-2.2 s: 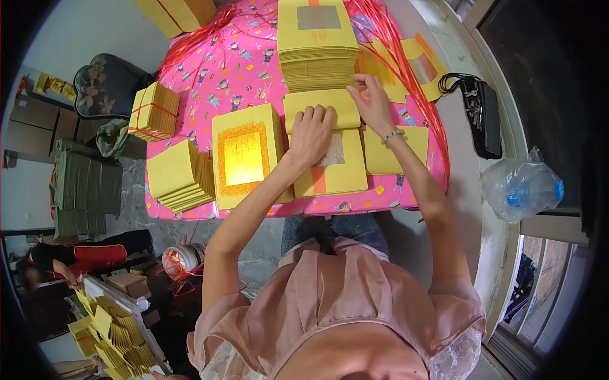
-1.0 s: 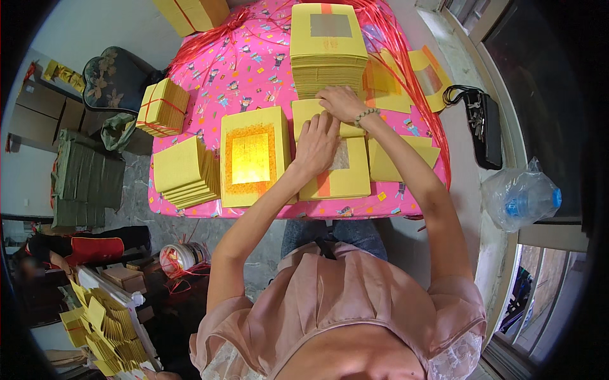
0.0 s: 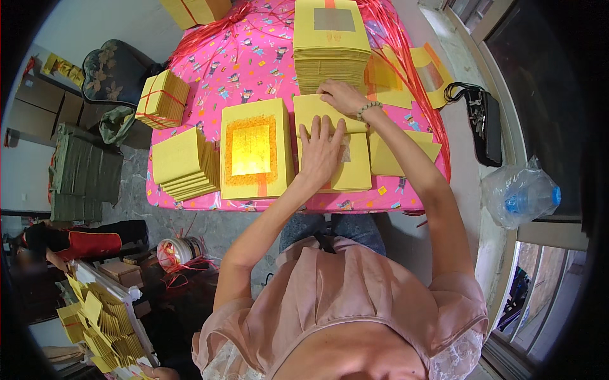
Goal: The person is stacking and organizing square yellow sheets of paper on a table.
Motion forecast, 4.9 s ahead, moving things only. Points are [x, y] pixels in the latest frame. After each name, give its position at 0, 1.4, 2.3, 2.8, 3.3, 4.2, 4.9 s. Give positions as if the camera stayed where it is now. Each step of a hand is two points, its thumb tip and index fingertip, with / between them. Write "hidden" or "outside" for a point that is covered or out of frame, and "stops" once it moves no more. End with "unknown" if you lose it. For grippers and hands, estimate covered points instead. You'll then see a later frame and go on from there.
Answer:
folded yellow paper sheets with silver foil: [328, 113] [328, 113] [326, 112] [325, 109] [344, 115] [444, 136] [398, 149]
folded yellow paper sheets with silver foil: [403, 154] [403, 154] [403, 154] [403, 154] [403, 154] [399, 172] hidden
left hand: [339, 147]/[341, 121] [349, 155]/[337, 127] [332, 149]/[318, 122] [317, 117]/[307, 112] [323, 139]/[317, 125] [385, 214]/[394, 198] [395, 199]/[392, 169]
right hand: [322, 97]/[322, 94] [347, 132]/[356, 126] [345, 136]/[347, 116] [349, 131]/[353, 126] [381, 126]/[384, 113] [460, 162]/[453, 148] [420, 158]/[418, 154]

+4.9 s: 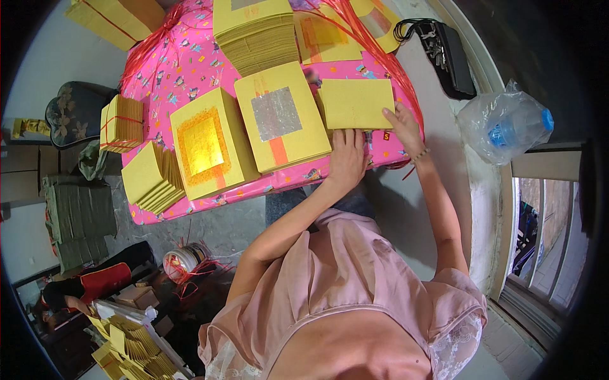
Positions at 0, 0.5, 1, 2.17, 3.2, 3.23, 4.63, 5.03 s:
folded yellow paper sheets with silver foil: [357, 104] [354, 105] [353, 105] [344, 106] stops
folded yellow paper sheets with silver foil: [280, 114] [280, 114] [280, 114] [280, 114] [249, 122] stops
left hand: [368, 156]/[355, 125] [367, 160]/[356, 130] [367, 158]/[356, 126] [368, 167]/[364, 134] [282, 167]/[277, 144] [282, 167]/[277, 144] [287, 163]/[280, 143] [287, 161]/[282, 140]
right hand: [383, 107]/[381, 103] [378, 108]/[382, 107] [376, 111]/[385, 106] [362, 112]/[359, 92] [317, 145]/[321, 140] [317, 145]/[321, 140] [318, 142]/[321, 139] [330, 151]/[325, 127]

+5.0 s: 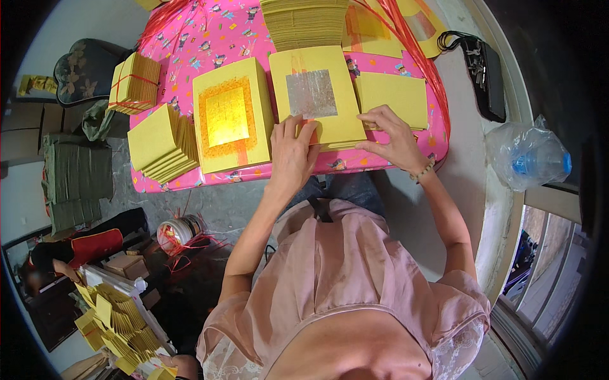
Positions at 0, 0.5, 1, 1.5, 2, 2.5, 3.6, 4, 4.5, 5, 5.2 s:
left hand: [314, 146]/[314, 124] [314, 147]/[308, 119] [315, 148]/[303, 115] [312, 148]/[304, 117] [314, 140]/[303, 113] [317, 142]/[323, 135] [315, 145]/[329, 142] [313, 140]/[327, 141] [306, 139]/[323, 138] [304, 119]/[278, 91] [296, 101]/[264, 75]
right hand: [361, 144]/[361, 119] [359, 143]/[357, 116] [358, 142]/[357, 117] [354, 146]/[356, 119] [345, 130]/[342, 123] [346, 137]/[344, 127] [300, 48]/[298, 50] [302, 49]/[300, 44] [343, 144]/[329, 115] [333, 95]/[337, 94] [331, 92]/[334, 91]

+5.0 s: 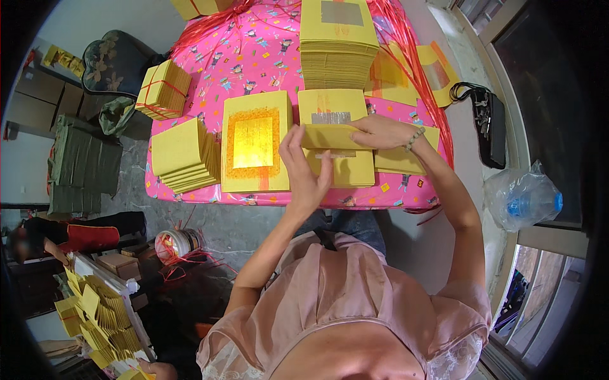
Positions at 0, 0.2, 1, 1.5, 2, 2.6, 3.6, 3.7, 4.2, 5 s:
folded yellow paper sheets with silver foil: [333, 125] [333, 123] [336, 109] stops
left hand: [324, 156]/[305, 127] [318, 138]/[294, 109] [335, 139]/[323, 103] [349, 147]/[339, 113] [349, 147]/[339, 113] [347, 148]/[338, 116] [341, 146]/[338, 119] [341, 146]/[338, 118] [339, 151]/[330, 122] [328, 141]/[318, 117]
right hand: [352, 136]/[355, 135] [350, 133]/[352, 132] [340, 99]/[342, 91] [333, 94]/[338, 88] [328, 95]/[331, 92] [328, 97]/[330, 93] [350, 154]/[350, 129] [349, 155]/[350, 129] [346, 158]/[348, 131] [346, 131]/[350, 124]

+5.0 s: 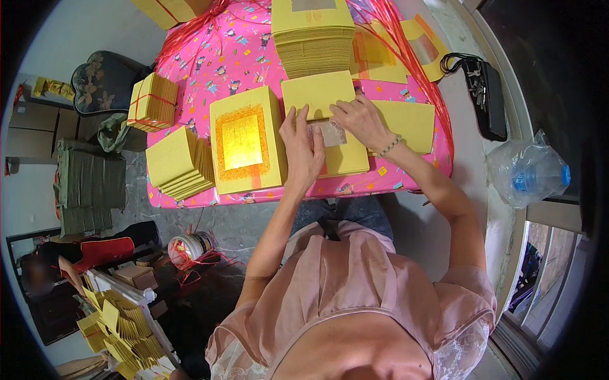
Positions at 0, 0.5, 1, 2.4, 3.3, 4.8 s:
folded yellow paper sheets with silver foil: [319, 96] [315, 95] [340, 112] [395, 128] [389, 128] [395, 125]
folded yellow paper sheets with silver foil: [338, 147] [338, 147] [338, 147] [338, 147] [338, 147] [317, 130]
left hand: [317, 131]/[304, 108] [301, 104]/[295, 100] [318, 142]/[305, 126] [376, 141]/[381, 130] [378, 163]/[384, 144] [312, 173]/[319, 150]
right hand: [336, 118]/[338, 110] [337, 118]/[336, 108] [381, 125]/[388, 104] [416, 134]/[421, 132] [397, 137]/[405, 114] [359, 158]/[360, 155]

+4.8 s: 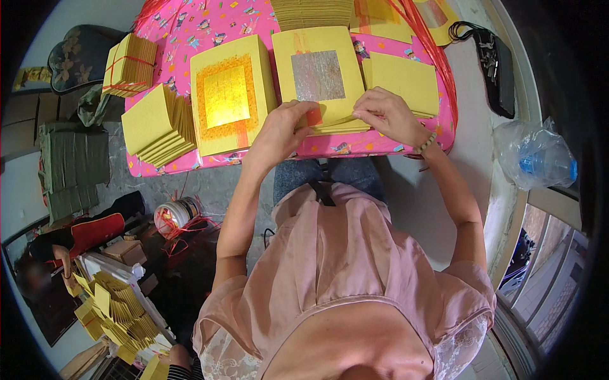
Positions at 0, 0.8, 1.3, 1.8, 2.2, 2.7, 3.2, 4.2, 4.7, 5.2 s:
folded yellow paper sheets with silver foil: [319, 78] [319, 77] [318, 71] [315, 52] [315, 53] [315, 53] [316, 53] [312, 51] stops
left hand: [306, 130]/[315, 105] [310, 128]/[315, 109] [310, 114]/[317, 99] [347, 102]/[338, 62] [347, 88]/[334, 51] [346, 82]/[333, 52] [344, 82]/[335, 53] [337, 83]/[331, 58] [326, 85]/[318, 57] [319, 85]/[308, 58]
right hand: [359, 115]/[360, 113] [359, 112]/[361, 112] [350, 108]/[348, 98] [328, 31]/[329, 29] [318, 28]/[320, 25] [309, 35]/[304, 32] [309, 35]/[305, 33] [343, 76]/[333, 55] [342, 91]/[337, 66] [337, 79]/[337, 67]

